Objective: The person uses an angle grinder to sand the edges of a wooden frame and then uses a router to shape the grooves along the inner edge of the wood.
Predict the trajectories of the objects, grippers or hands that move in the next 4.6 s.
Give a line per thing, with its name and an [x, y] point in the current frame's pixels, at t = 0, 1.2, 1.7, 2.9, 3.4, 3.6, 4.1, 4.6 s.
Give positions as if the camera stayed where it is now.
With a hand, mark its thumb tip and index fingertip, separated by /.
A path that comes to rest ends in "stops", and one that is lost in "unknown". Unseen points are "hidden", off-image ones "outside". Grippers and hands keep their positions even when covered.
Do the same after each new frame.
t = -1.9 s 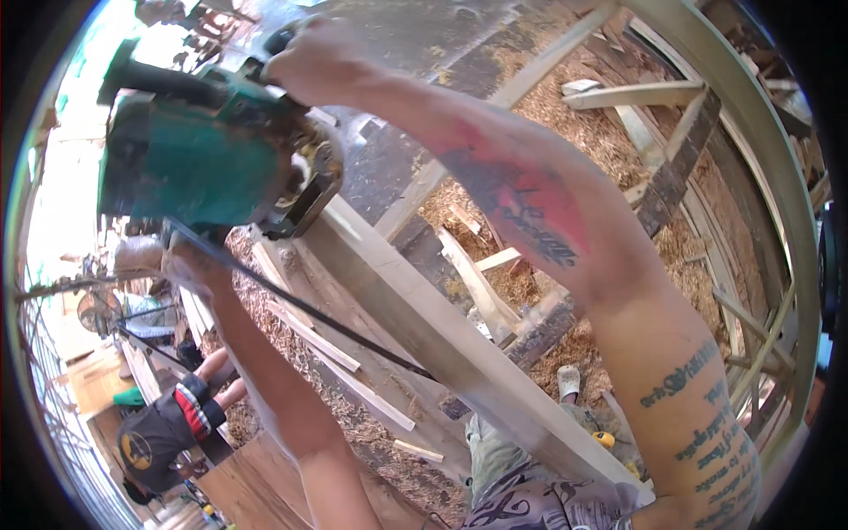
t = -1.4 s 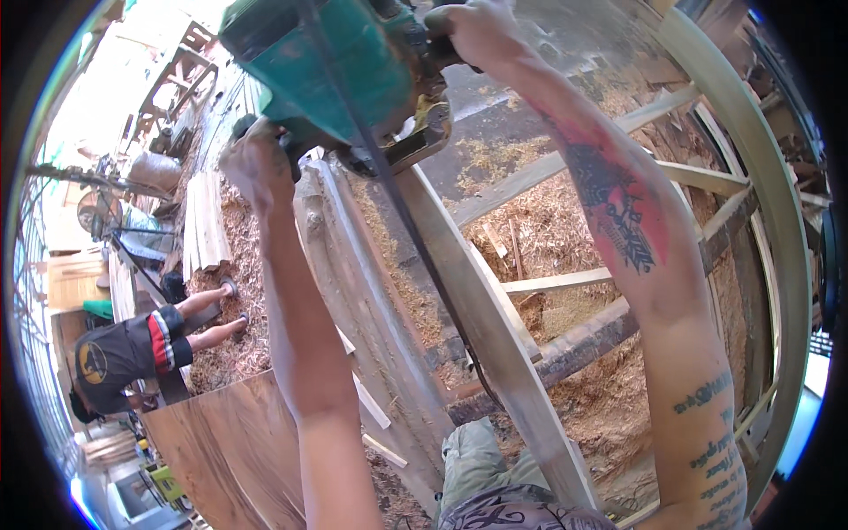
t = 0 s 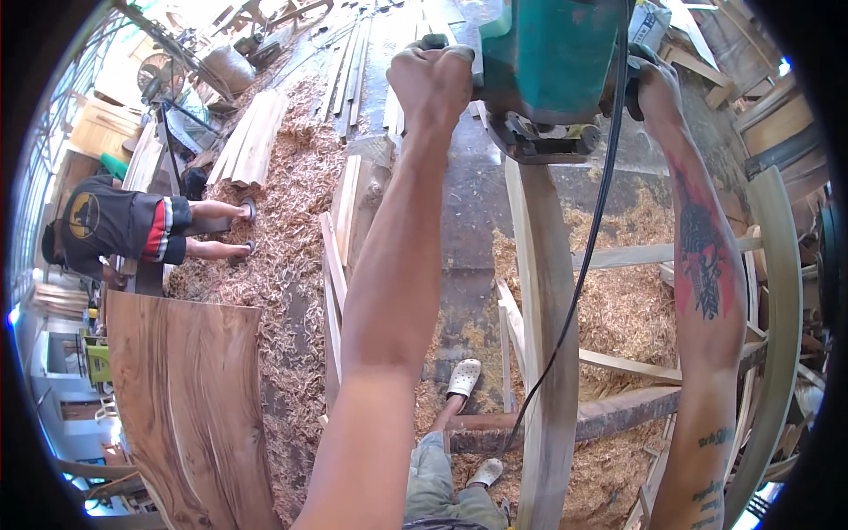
teal plunge router: [550, 60] [549, 87] [536, 236] [477, 406] [539, 342] [601, 302] [618, 249] [600, 218]
left hand: [459, 49]/[451, 55] [455, 82]/[459, 91] [423, 239]/[420, 238] [377, 351]/[371, 345] [440, 314]/[430, 303] [496, 278]/[486, 262] [511, 180]/[488, 183] [497, 142]/[495, 142]
right hand: [630, 65]/[615, 59] [625, 111]/[620, 104] [670, 268]/[675, 253] [657, 404]/[687, 365] [674, 346]/[691, 327] [686, 319]/[696, 307] [707, 229]/[701, 218] [695, 185]/[686, 179]

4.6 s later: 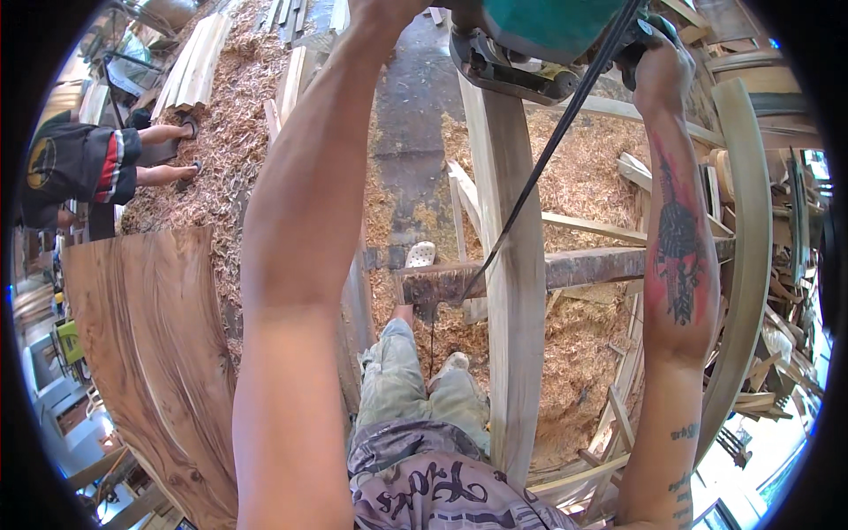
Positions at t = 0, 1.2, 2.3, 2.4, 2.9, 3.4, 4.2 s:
teal plunge router: [543, 29] outside outside outside outside outside outside
right hand: [641, 23]/[631, 17] outside outside outside outside outside outside

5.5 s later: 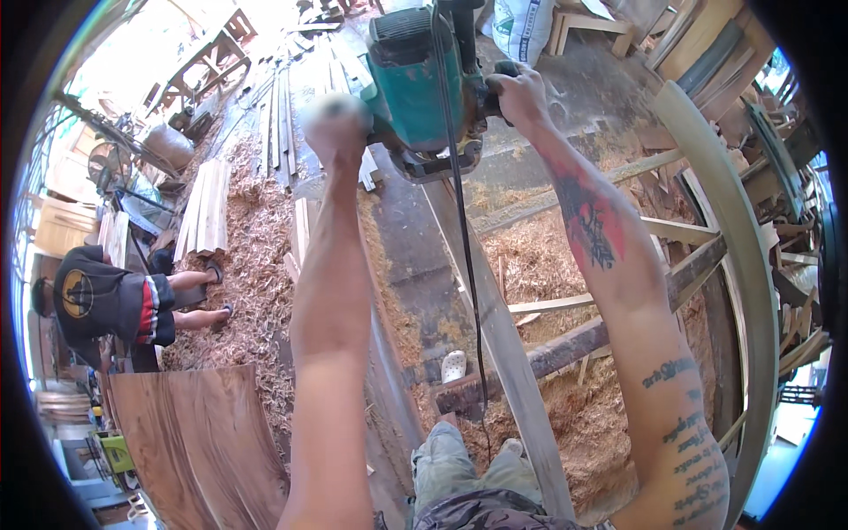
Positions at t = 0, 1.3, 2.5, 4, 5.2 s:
teal plunge router: [421, 90] [502, 195] [587, 400] [542, 315] [516, 257]
left hand: [351, 108]/[351, 110] [416, 218]/[406, 214] [486, 420]/[476, 412] [445, 341]/[438, 332] [419, 275]/[416, 272]
right hand: [492, 86]/[485, 81] [568, 188]/[565, 184] [638, 385]/[636, 377] [613, 312]/[608, 305] [594, 257]/[590, 254]

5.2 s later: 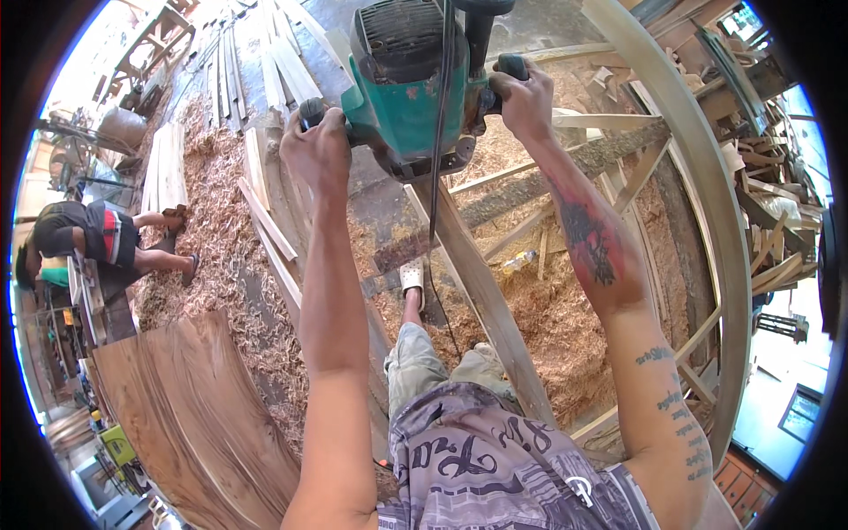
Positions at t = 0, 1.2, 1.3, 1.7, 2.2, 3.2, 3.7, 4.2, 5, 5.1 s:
teal plunge router: [413, 86] [391, 53] [391, 53] [379, 51] [363, 36] [383, 45] [403, 68] [420, 97] [455, 147] [464, 156]
left hand: [330, 110]/[329, 111] [322, 72]/[320, 67] [321, 67]/[319, 61] [303, 46]/[308, 52] [295, 30]/[294, 34] [316, 78]/[315, 86] [332, 103]/[328, 113] [345, 132]/[343, 137] [376, 187]/[370, 187] [382, 200]/[375, 201]
right hand: [492, 86]/[487, 83] [469, 32]/[460, 24] [470, 29]/[461, 21] [453, 9]/[448, 6] outside [444, 33]/[453, 37] [465, 59]/[468, 61] [484, 80]/[489, 82] [523, 129]/[522, 131] [531, 143]/[530, 145]

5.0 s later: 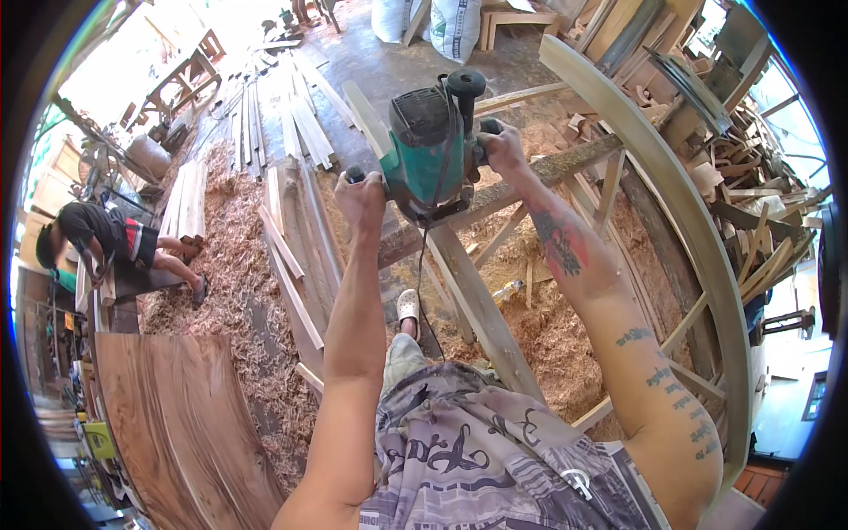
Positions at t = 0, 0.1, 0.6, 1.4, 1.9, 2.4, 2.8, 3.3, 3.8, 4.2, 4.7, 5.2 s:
teal plunge router: [428, 150] [434, 154] [487, 218] [550, 341] [513, 298] [486, 260] [476, 240] [441, 203] [399, 179] [389, 151] [400, 173] [438, 207]
left hand: [373, 172]/[370, 176] [377, 182]/[372, 185] [415, 242]/[407, 243] [458, 345]/[456, 342] [433, 311]/[430, 304] [423, 288]/[420, 287] [417, 272]/[416, 272] [385, 234]/[382, 241] [350, 209]/[348, 209] [339, 189]/[333, 192] [363, 210]/[352, 208] [385, 240]/[384, 241]
right hand: [478, 138]/[478, 140] [484, 146]/[484, 148] [532, 211]/[536, 211] [580, 300]/[586, 296] [569, 279]/[567, 266] [546, 245]/[550, 237] [535, 235]/[534, 228] [505, 199]/[510, 197] [483, 158]/[480, 150] [463, 144]/[462, 141] [476, 151]/[475, 150] [508, 190]/[506, 185]

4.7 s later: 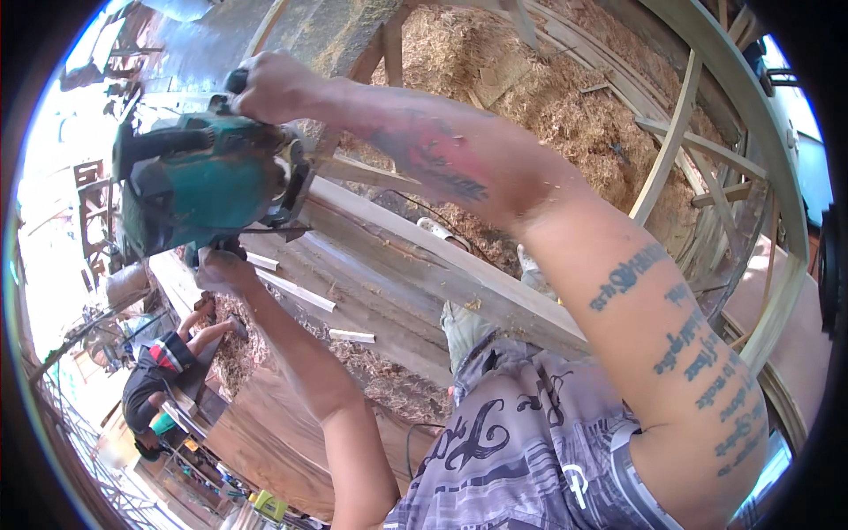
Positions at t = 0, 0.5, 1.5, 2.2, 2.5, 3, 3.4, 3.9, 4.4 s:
teal plunge router: [209, 189] [251, 192] [334, 221] [437, 263] [316, 217] [251, 202] [223, 178] [180, 157] [192, 152]
left hand: [227, 232]/[218, 239] [251, 249]/[253, 249] [306, 288]/[307, 289] [351, 318]/[342, 317] [288, 294]/[284, 289] [249, 260]/[247, 259] [230, 239]/[223, 236] [190, 211]/[186, 208] [186, 213]/[188, 210]
right hand: [237, 105]/[244, 97] [284, 115]/[287, 106] [377, 145]/[381, 130] [460, 162]/[463, 151] [367, 143]/[371, 136] [312, 129]/[306, 123] [279, 111]/[276, 107] [208, 96]/[209, 95] [219, 92]/[212, 95]

